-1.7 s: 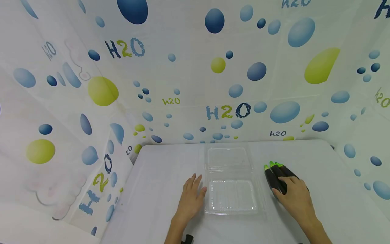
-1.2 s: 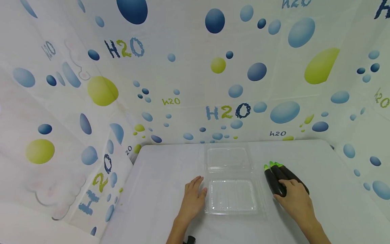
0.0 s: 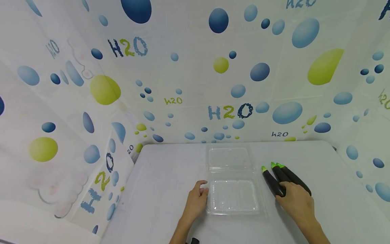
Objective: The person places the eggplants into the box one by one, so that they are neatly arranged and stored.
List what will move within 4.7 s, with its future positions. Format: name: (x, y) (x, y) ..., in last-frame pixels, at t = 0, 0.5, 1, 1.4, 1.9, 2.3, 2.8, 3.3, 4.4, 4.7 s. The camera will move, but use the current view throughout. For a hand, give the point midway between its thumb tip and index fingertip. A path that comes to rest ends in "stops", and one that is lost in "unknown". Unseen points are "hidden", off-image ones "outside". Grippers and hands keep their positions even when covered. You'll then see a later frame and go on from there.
dark eggplant with green stem: (273, 182) (273, 180) (269, 176) (264, 175) (259, 173) (254, 170) (247, 170) (241, 170) (234, 175) (234, 177)
right hand: (275, 191) (276, 189) (273, 182) (268, 181) (264, 178) (259, 174) (252, 173) (248, 172) (240, 176) (239, 178)

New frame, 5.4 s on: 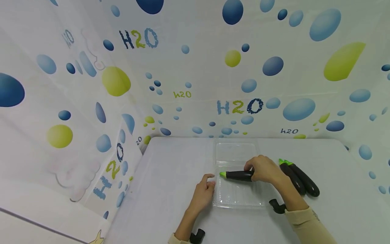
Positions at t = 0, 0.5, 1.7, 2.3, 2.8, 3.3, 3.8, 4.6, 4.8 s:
right hand: (244, 175) (245, 178) (248, 172) (258, 167) (265, 168) (274, 170) (281, 176) (289, 178) (288, 179)

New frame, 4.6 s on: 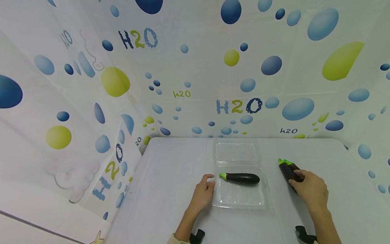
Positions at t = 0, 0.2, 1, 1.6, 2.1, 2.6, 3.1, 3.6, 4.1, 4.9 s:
dark eggplant with green stem: (291, 176) (290, 176) (288, 176) (286, 174) (285, 171) (286, 169) (281, 165) (277, 163) (271, 162) (262, 162)
right hand: (289, 178) (288, 178) (285, 179) (285, 177) (284, 175) (285, 173) (280, 168) (277, 166) (271, 165) (262, 165)

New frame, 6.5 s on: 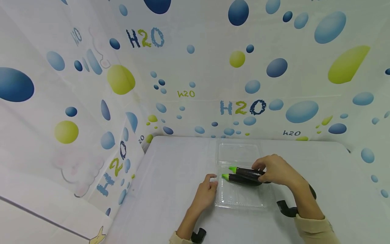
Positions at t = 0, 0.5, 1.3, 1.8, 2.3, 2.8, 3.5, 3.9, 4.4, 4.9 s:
dark eggplant with green stem: (249, 174) (243, 178) (240, 182) (239, 184) (239, 185) (239, 187) stops
right hand: (251, 174) (246, 178) (241, 182) (239, 183) (239, 184) (238, 187) (239, 183) (241, 181) (247, 175) (257, 170)

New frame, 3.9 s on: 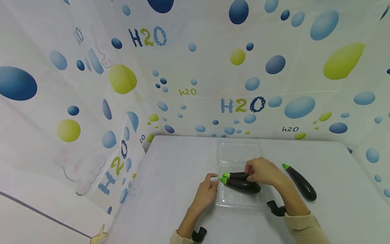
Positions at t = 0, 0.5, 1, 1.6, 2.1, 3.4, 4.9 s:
right hand: (243, 178) (249, 171) (258, 167) (271, 167) (279, 171) (296, 177) (297, 177)

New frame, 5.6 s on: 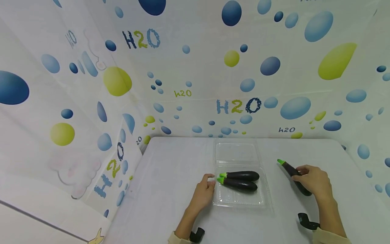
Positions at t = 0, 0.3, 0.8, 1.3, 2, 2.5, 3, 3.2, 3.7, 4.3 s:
dark eggplant with green stem: (295, 177) (294, 176) (293, 172) (290, 168) (286, 164) (280, 163) (277, 162) (275, 164) (267, 167) (259, 172)
right hand: (292, 173) (291, 172) (289, 169) (285, 166) (281, 162) (276, 162) (272, 161) (269, 162) (261, 165) (253, 170)

